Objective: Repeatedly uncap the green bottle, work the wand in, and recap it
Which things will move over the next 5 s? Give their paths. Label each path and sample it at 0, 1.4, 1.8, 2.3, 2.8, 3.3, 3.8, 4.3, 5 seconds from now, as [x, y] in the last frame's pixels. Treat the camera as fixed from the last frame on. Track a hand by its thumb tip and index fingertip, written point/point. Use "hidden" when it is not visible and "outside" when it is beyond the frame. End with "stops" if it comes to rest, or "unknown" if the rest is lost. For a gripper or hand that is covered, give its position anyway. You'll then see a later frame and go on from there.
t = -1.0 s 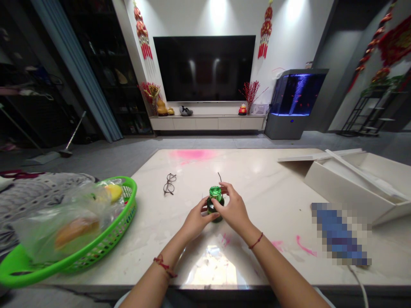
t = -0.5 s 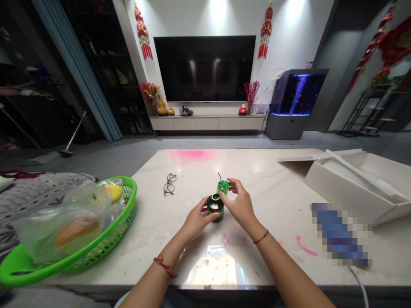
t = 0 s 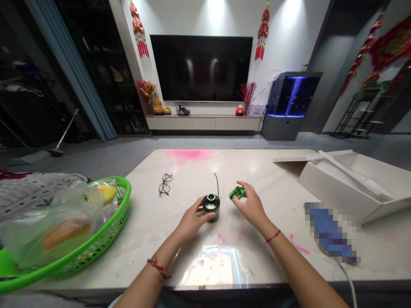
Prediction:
dark green glass bottle: [211, 209] [211, 208] [211, 209] [211, 209] [211, 210] [201, 209] stops
shiny green cap: [237, 193] [234, 213] [236, 206] [239, 204] stops
thin black reed wand: [218, 185] [218, 185] [218, 185] [218, 185] [218, 185] [218, 185] [214, 188] [213, 190] [212, 195]
left hand: [214, 214]/[209, 196] [215, 213]/[209, 196] [214, 214]/[209, 197] [215, 214]/[209, 197] [214, 215]/[210, 198] [204, 214]/[201, 197] stops
right hand: [236, 196]/[236, 183] [229, 216]/[229, 203] [234, 207]/[235, 203] [240, 204]/[243, 205] [232, 199]/[235, 201] [220, 211]/[216, 211] [214, 215]/[215, 217] [214, 215]/[214, 217] [218, 206]/[218, 208]

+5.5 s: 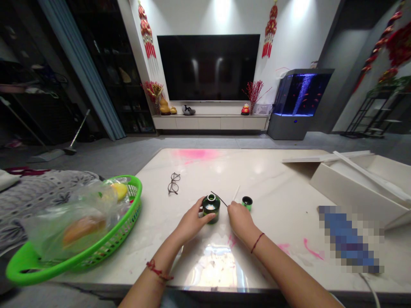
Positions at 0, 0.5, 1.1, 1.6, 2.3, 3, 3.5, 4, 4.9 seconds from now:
thin black reed wand: [225, 204] [225, 200] [248, 166] [228, 175] [220, 182] [220, 186] [224, 189] stops
right hand: [235, 211]/[230, 215] [233, 210]/[230, 210] [242, 169]/[241, 170] [223, 185]/[222, 187] [218, 196]/[218, 197] [218, 190]/[217, 190] [220, 195]/[220, 194] [237, 198]/[233, 196] [229, 202]/[226, 204]

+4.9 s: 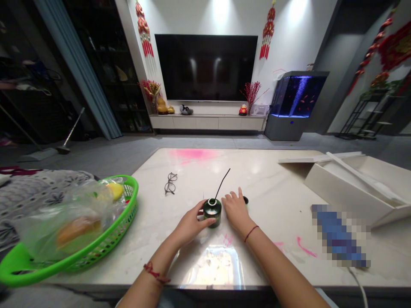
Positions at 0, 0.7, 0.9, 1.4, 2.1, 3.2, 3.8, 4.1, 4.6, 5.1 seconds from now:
short white stick: hidden hidden hidden [224, 197] [221, 188] [217, 191] [218, 191] [218, 192] [216, 193] [214, 195]
right hand: [226, 202]/[223, 204] [230, 204]/[228, 207] [225, 206]/[223, 209] [226, 191]/[225, 190] [224, 190]/[223, 192] [224, 184]/[223, 185] [224, 184]/[222, 183] [221, 186]/[219, 185] [220, 186]/[217, 186] [213, 192]/[211, 191]

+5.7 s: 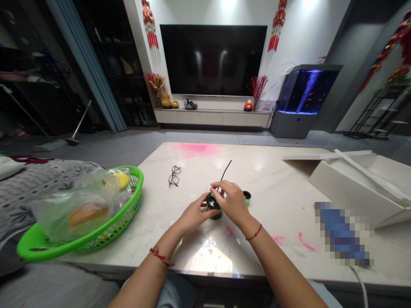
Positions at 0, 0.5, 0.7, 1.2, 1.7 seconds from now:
right hand: [213, 190]/[210, 189] [213, 193]/[210, 191] [213, 193]/[210, 192] [214, 194]/[213, 196] [215, 195]/[214, 197]

